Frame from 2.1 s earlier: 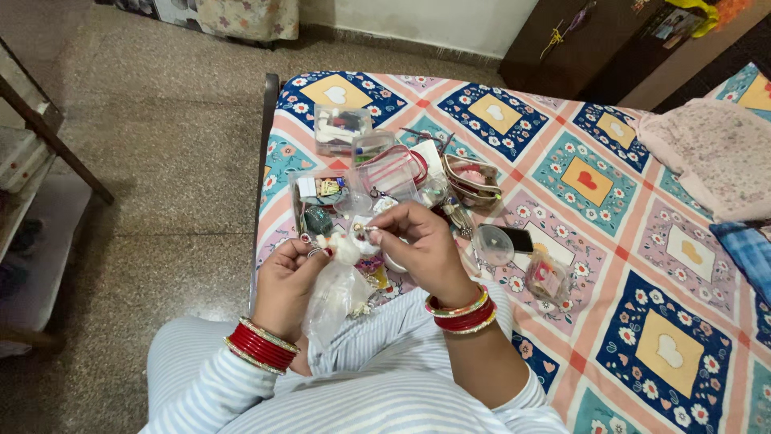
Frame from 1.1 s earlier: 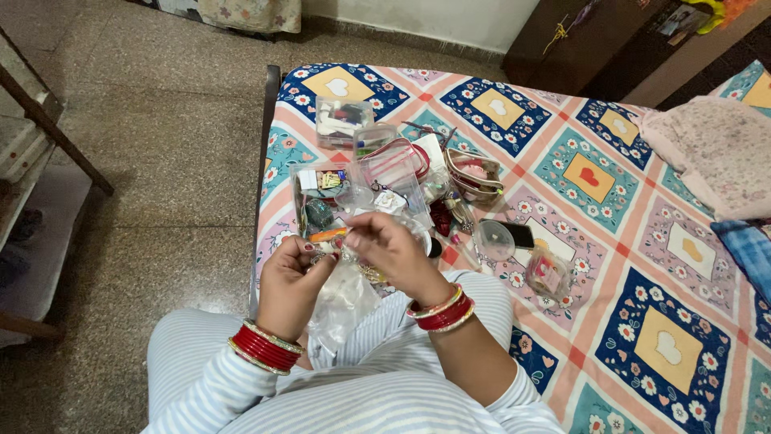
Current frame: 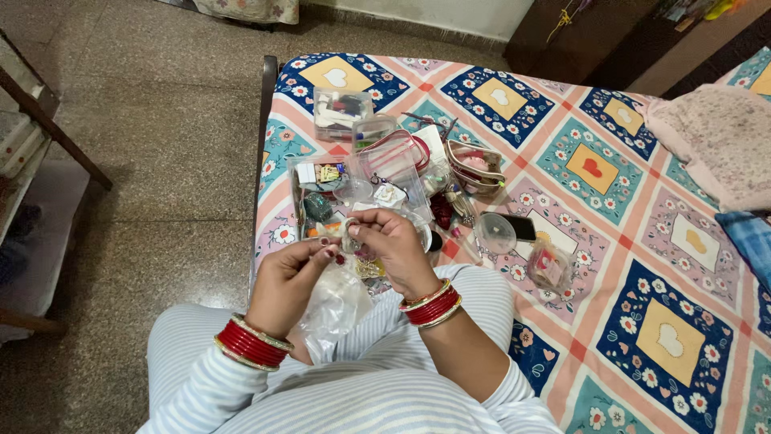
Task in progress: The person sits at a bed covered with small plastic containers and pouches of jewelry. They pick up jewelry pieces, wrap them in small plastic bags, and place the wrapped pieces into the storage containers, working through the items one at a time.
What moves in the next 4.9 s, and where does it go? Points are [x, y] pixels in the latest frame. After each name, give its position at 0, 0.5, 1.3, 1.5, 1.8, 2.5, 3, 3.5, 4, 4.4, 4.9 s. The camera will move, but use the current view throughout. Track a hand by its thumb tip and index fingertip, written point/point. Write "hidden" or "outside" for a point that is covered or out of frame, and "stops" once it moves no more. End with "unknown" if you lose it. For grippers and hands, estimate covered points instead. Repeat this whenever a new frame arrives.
small clear plastic bag: [334, 301] [332, 290] [328, 285] [323, 291] [320, 297] [335, 291] [299, 266] [299, 248] [306, 258] [309, 258] [317, 259]
small silver jewelry piece: [349, 236] [344, 243] [344, 251] [344, 254] [340, 253] [341, 247] [349, 257] [327, 266] hidden hidden hidden
left hand: [328, 255]/[335, 245] [323, 247]/[321, 238] [317, 276]/[334, 257] [327, 269]/[326, 253] [312, 256]/[308, 243] [331, 262]/[334, 238] [278, 239]/[267, 225] [281, 235]/[267, 228] [302, 255]/[285, 235] [292, 254]/[301, 241] [294, 260]/[304, 242]
right hand: [356, 228]/[349, 216] [353, 232]/[349, 224] [346, 243]/[342, 231] [344, 246]/[342, 231] [341, 249]/[338, 234] [343, 238]/[337, 229] [355, 247]/[350, 239] [329, 267]/[323, 257] [331, 281]/[320, 268] [332, 287]/[322, 275] [354, 271]/[340, 257]

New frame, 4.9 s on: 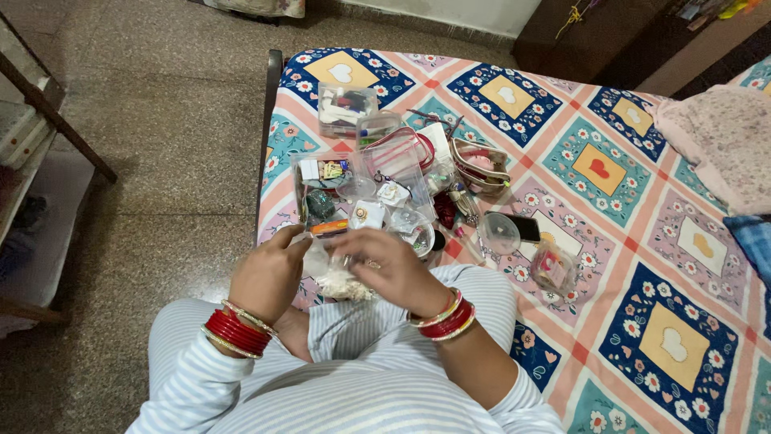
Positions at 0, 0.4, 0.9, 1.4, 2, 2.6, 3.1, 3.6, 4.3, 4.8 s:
small clear plastic bag: [320, 258] [328, 265] [319, 268] [311, 270] [320, 268] [332, 261] [324, 250] [311, 243] [311, 242] [322, 247]
small silver jewelry piece: hidden [323, 252] [323, 263] [323, 273] [321, 284] [334, 268] [333, 255] [314, 254] [312, 253] [326, 239]
left hand: [297, 259]/[307, 241] [314, 262]/[321, 238] [326, 260]/[337, 235] [286, 244]/[299, 230] [292, 238]/[320, 228] [319, 262]/[333, 263] [319, 263]/[331, 246] [303, 250]/[316, 236] [294, 243]/[312, 228] [310, 251]/[316, 234]
right hand: [357, 271]/[343, 256] [330, 257]/[326, 240] [331, 270]/[326, 257] [333, 260]/[334, 245] [335, 273]/[324, 265] [342, 274]/[336, 267] [348, 254]/[343, 236] [348, 249]/[345, 244] [339, 254]/[335, 245] [352, 239]/[338, 230]

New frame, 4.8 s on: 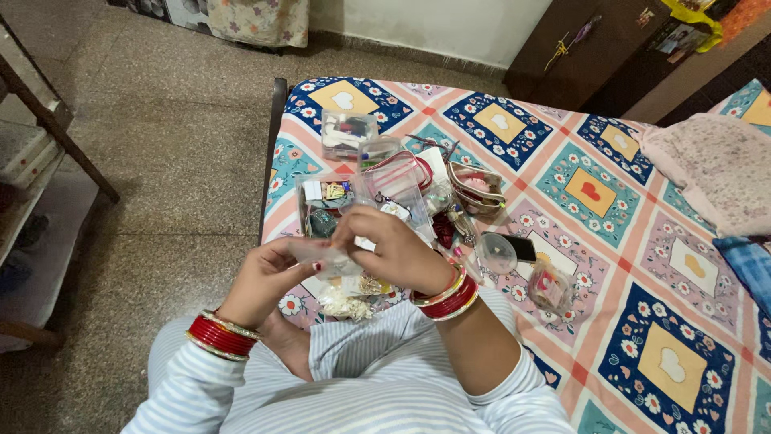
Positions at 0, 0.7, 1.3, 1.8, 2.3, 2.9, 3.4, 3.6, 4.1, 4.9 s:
small clear plastic bag: [325, 260] [341, 225] [368, 220] [362, 226] [360, 240] [358, 238] [355, 238] hidden hidden hidden
small silver jewelry piece: [329, 253] [342, 239] [367, 221] [361, 229] [360, 241] hidden hidden hidden hidden hidden
round clear tub with gold earring card: [367, 237] [367, 237] [367, 237] [367, 237] [367, 237] [367, 237] [356, 239] [347, 237] [348, 240] [363, 238]
black beaded string: [382, 199] [382, 199] [382, 199] [382, 199] [382, 199] [382, 199] [382, 199] [382, 199] [374, 205] [427, 193]
left hand: [313, 265]/[319, 248] [331, 227]/[335, 221] [348, 206]/[358, 208] [352, 212]/[353, 205] [346, 229]/[348, 220] [352, 252]/[347, 248] [341, 254]/[334, 242] [333, 248]/[325, 235] [333, 250]/[325, 237] [341, 240]/[328, 230]
right hand: [356, 254]/[342, 244] [357, 226]/[346, 224] [379, 231]/[377, 219] [375, 235]/[368, 219] [368, 246]/[367, 236] [360, 254]/[363, 249] [359, 247]/[372, 231] [367, 234]/[371, 229] [375, 212]/[379, 206] [436, 196]/[431, 190]

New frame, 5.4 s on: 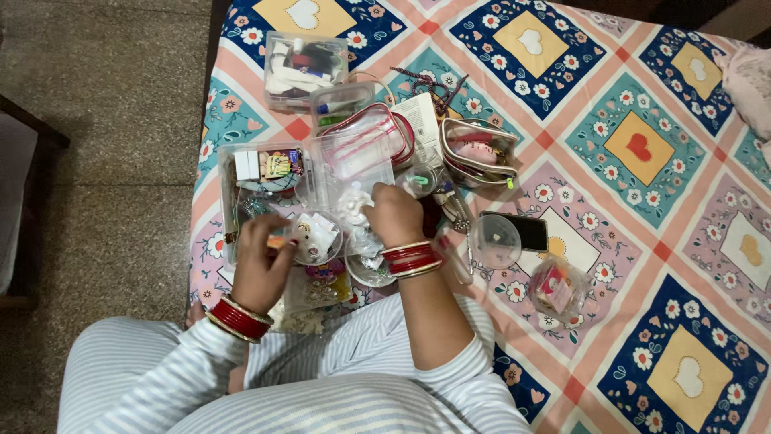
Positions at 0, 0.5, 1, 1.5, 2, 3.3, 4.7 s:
white earring card in clear packet: [355, 205] [360, 214] [360, 201] [325, 226] [329, 224] [343, 227] [250, 305]
left hand: [291, 243]/[286, 223] [307, 252]/[312, 224] [309, 244]/[307, 213] [307, 225]/[307, 201] [300, 210]/[284, 174] [317, 239]/[319, 214] [207, 302]/[228, 276]
right hand: [363, 207]/[374, 199] [372, 219]/[375, 202] [375, 207]/[379, 209] [343, 244]/[335, 209] [341, 251]/[332, 202] [356, 234]/[355, 230] [301, 278]/[302, 280]

